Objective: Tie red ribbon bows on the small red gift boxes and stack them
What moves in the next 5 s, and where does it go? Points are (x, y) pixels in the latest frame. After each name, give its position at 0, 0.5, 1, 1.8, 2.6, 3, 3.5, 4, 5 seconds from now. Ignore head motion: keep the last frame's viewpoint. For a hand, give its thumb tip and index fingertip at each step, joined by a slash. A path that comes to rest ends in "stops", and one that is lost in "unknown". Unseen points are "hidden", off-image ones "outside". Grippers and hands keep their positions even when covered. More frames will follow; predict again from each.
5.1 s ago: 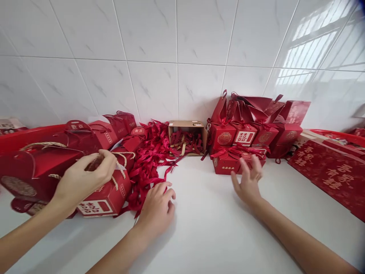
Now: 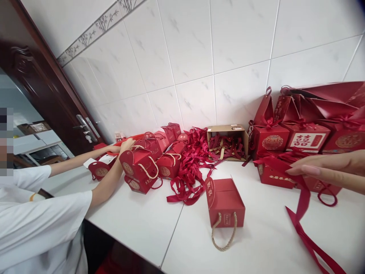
small red gift box with gold rope and white label: (225, 202) (225, 202) (225, 202) (224, 206) (225, 205) (225, 203) (225, 199) (234, 199) (241, 205)
red satin ribbon: hidden hidden (300, 225) (280, 207) (279, 207) (277, 206) (258, 187) (261, 195) (266, 206)

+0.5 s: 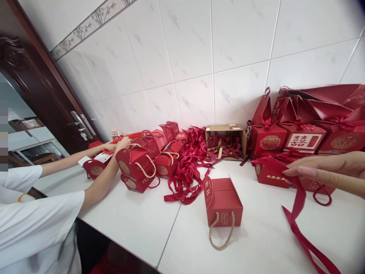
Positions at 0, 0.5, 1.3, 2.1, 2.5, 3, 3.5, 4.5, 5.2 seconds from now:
small red gift box with gold rope and white label: (223, 202) (223, 202) (222, 205) (223, 204) (224, 202) (223, 199) (233, 198) (240, 204) (241, 204)
red satin ribbon: hidden (301, 226) (280, 206) (279, 206) (276, 206) (259, 187) (262, 195) (265, 206) (264, 200)

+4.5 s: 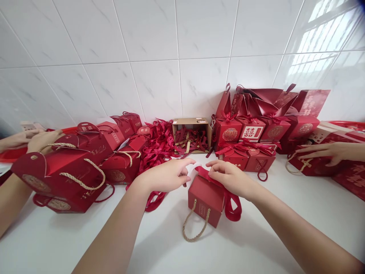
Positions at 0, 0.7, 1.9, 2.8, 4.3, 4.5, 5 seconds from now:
small red gift box with gold rope and white label: (206, 199) (208, 200) (211, 204) (212, 206) (214, 225) stops
red satin ribbon: (229, 199) (229, 195) (233, 198) (195, 180) (213, 207) (213, 208) (245, 220)
left hand: (192, 177)/(198, 165) (192, 180)/(199, 168) (194, 186)/(201, 169) (147, 154)/(144, 153) (198, 205)/(177, 212) (195, 206)/(177, 214) (188, 233)/(192, 221)
right hand: (206, 172)/(209, 181) (210, 169)/(214, 181) (207, 176)/(208, 185) (244, 171)/(246, 180) (231, 211)/(250, 215) (236, 214)/(251, 221) (244, 239)/(242, 253)

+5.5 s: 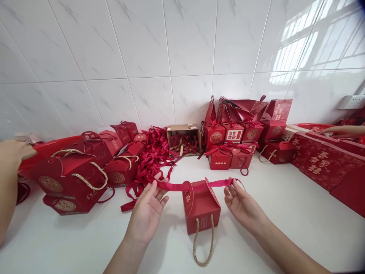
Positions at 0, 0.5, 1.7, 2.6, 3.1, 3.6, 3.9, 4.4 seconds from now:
red satin ribbon: (211, 184) (218, 176) (199, 149) (194, 164) (197, 191) stops
left hand: (157, 181)/(159, 176) (158, 146)/(163, 144) (203, 150)/(192, 131) (174, 168)/(172, 152) (149, 204)/(153, 199) (189, 197)/(190, 186) (190, 198)/(189, 184) (191, 196)/(179, 197)
right hand: (232, 180)/(233, 183) (238, 152)/(238, 150) (202, 151)/(198, 157) (220, 162)/(214, 163) (241, 187)/(242, 182) (203, 208)/(192, 182) (202, 204)/(193, 180) (207, 191)/(211, 175)

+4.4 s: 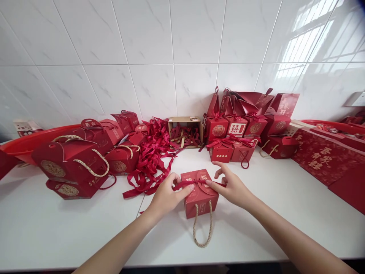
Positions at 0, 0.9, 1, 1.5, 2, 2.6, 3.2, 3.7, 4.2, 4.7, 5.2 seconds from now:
small red gift box with gold rope and white label: (199, 194) (201, 207) (202, 206) (203, 205) (203, 205) (201, 201) (199, 199) (207, 200) (286, 168) (262, 147) (260, 149)
red satin ribbon: (198, 181) (198, 182) (200, 184) (200, 183) (200, 184) (199, 188) (196, 186) (261, 140) stops
left hand: (192, 185)/(179, 186) (198, 180)/(198, 193) (199, 184)/(204, 189) (196, 191)/(207, 190) (199, 191)/(198, 193) (190, 188)/(183, 190) (189, 179)/(182, 185) (190, 185)/(190, 177) (192, 191)/(192, 177) (184, 187)/(187, 176) (166, 178)/(167, 179)
right hand: (208, 181)/(212, 165) (204, 183)/(206, 191) (200, 187)/(202, 194) (203, 190)/(207, 192) (207, 192)/(207, 191) (214, 188)/(214, 188) (219, 192)/(225, 196) (220, 221)/(212, 178) (280, 170)/(301, 160) (260, 149)/(274, 142) (207, 172)/(201, 164)

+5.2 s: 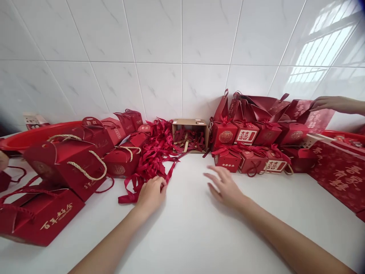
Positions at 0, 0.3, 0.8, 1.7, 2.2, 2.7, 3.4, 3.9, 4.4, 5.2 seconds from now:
red satin ribbon: (168, 175) (171, 178) (188, 175) hidden hidden (278, 179) (239, 195) (234, 201) (228, 207) (214, 175)
small red gift box with gold rope and round emblem: (64, 163) (64, 163) (64, 163) (64, 163) hidden hidden (194, 183) (194, 185) (195, 183) (197, 186)
left hand: (167, 186)/(167, 187) (169, 181)/(171, 183) (178, 189)/(177, 192) (159, 186)/(159, 184) unknown
right hand: (212, 184)/(206, 174) (176, 171)/(172, 174) (196, 157)/(198, 157) unknown

